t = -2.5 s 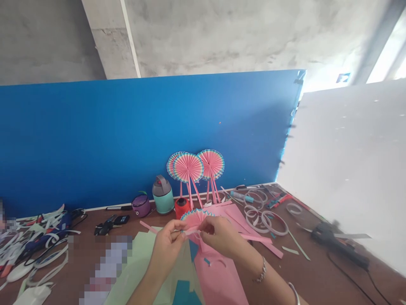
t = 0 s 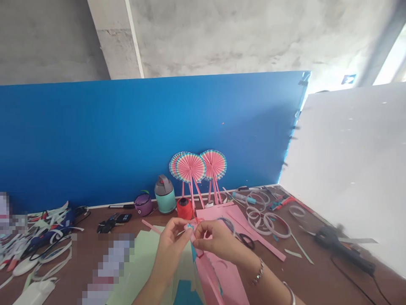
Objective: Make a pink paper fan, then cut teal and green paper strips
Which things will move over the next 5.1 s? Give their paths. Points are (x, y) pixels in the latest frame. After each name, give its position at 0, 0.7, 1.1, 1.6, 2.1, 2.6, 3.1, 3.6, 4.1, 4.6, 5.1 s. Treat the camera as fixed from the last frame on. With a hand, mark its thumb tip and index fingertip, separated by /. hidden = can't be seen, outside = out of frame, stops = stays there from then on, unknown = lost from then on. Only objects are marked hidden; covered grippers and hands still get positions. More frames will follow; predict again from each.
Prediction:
pink pleated paper fan with handle: (192, 231) (188, 233) (188, 233) (186, 230) (185, 233) (198, 232) (195, 221) (203, 215) stops
left hand: (193, 227)/(189, 225) (182, 221)/(180, 227) (178, 222)/(175, 227) (172, 223)/(170, 229) (174, 222)/(172, 216) (192, 244)/(198, 248) (187, 225)/(188, 228) (193, 231)/(196, 229) (196, 234)/(198, 236) (194, 238)/(194, 240) (193, 234)/(194, 234)
right hand: (195, 243)/(199, 245) (190, 249)/(191, 237) (191, 246)/(195, 224) (193, 249)/(192, 223) (192, 251)/(189, 232) (203, 249)/(200, 220) (197, 230)/(204, 245) (199, 218)/(203, 232) (197, 226)/(203, 240) (193, 229)/(202, 244) (193, 226)/(196, 243)

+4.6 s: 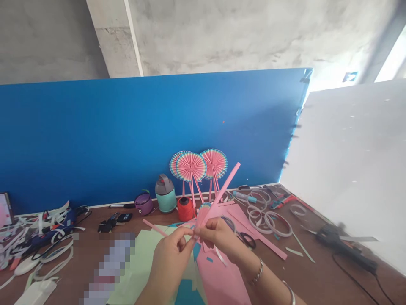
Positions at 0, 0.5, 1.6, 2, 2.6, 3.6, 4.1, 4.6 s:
right hand: (194, 228)/(203, 243) (194, 225)/(197, 242) (196, 226)/(199, 243) (196, 225)/(199, 243) (196, 225)/(198, 243) (190, 229)/(194, 245) (191, 227)/(196, 246) (190, 230)/(194, 239)

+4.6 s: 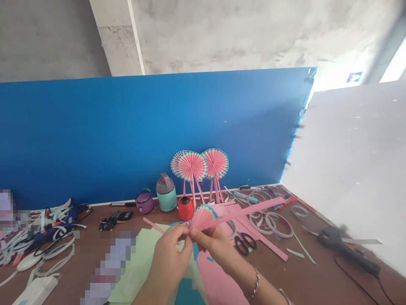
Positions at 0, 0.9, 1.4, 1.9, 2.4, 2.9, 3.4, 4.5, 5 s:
right hand: (190, 230)/(195, 239) (190, 229)/(194, 240) (191, 227)/(195, 244) (189, 232)/(196, 244) (191, 228)/(195, 243) (190, 231)/(197, 246) (191, 231)/(198, 246) (190, 234)/(198, 249) (192, 231)/(194, 245)

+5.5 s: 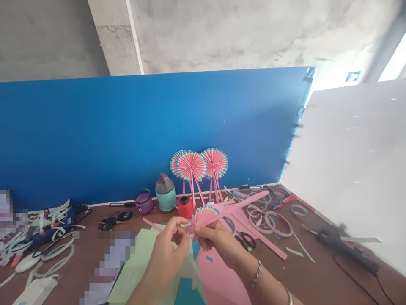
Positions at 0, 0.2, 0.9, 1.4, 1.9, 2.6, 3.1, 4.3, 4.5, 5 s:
left hand: (187, 234)/(190, 231) (190, 233)/(194, 232) (197, 236)/(196, 239) (198, 237)/(196, 244) (197, 236)/(196, 244) (197, 238)/(196, 244) (193, 234)/(193, 235) (188, 236)/(193, 245) (188, 236)/(192, 247) (187, 239)/(193, 250)
right hand: (194, 229)/(196, 242) (194, 231)/(197, 246) (197, 234)/(197, 247) (197, 235)/(200, 252) (198, 235)/(201, 252) (197, 235)/(201, 253) (200, 226)/(201, 243) (194, 234)/(197, 248) stops

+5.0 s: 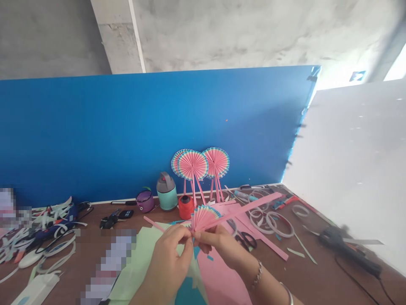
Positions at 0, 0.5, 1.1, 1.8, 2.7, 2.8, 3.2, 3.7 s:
pink pleated paper fan with handle: (205, 218) (204, 218) (205, 218) (206, 211) (213, 204) stops
narrow pink paper stick: (160, 228) (160, 228) (160, 228) (160, 228) (161, 230) (159, 234) (162, 228) (167, 233)
white tape backing strip: hidden hidden hidden (178, 218) (169, 234) (169, 235) (176, 223) hidden
left hand: (188, 238)/(193, 249) (187, 238)/(190, 249) (186, 235)/(192, 244) (164, 220)/(163, 228) (163, 236)/(174, 230) (163, 236)/(174, 231) (175, 221)/(183, 216) (179, 229)/(183, 219)
right hand: (194, 234)/(196, 249) (195, 233)/(196, 246) (192, 230)/(195, 245) (214, 205)/(214, 217) (221, 200)/(221, 210) (221, 200)/(221, 211) (221, 200)/(221, 211) (218, 202)/(219, 212)

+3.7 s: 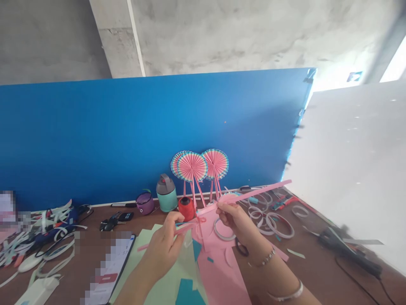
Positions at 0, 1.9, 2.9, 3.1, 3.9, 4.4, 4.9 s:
pink pleated paper fan with handle: (213, 208) (209, 214) (208, 216) stops
narrow pink paper stick: (167, 236) (159, 256) (179, 240) stops
left hand: (179, 231)/(183, 220) (185, 232)/(187, 239) (188, 232)/(187, 243) (187, 233)/(187, 243) (190, 233)/(186, 244) (190, 240)/(191, 232) (194, 238)/(197, 238)
right hand: (218, 203)/(219, 214) (197, 224)/(199, 239) (199, 223)/(201, 241) (197, 226)/(199, 243) (199, 226)/(201, 242) (201, 221)/(201, 236) (201, 224)/(202, 238)

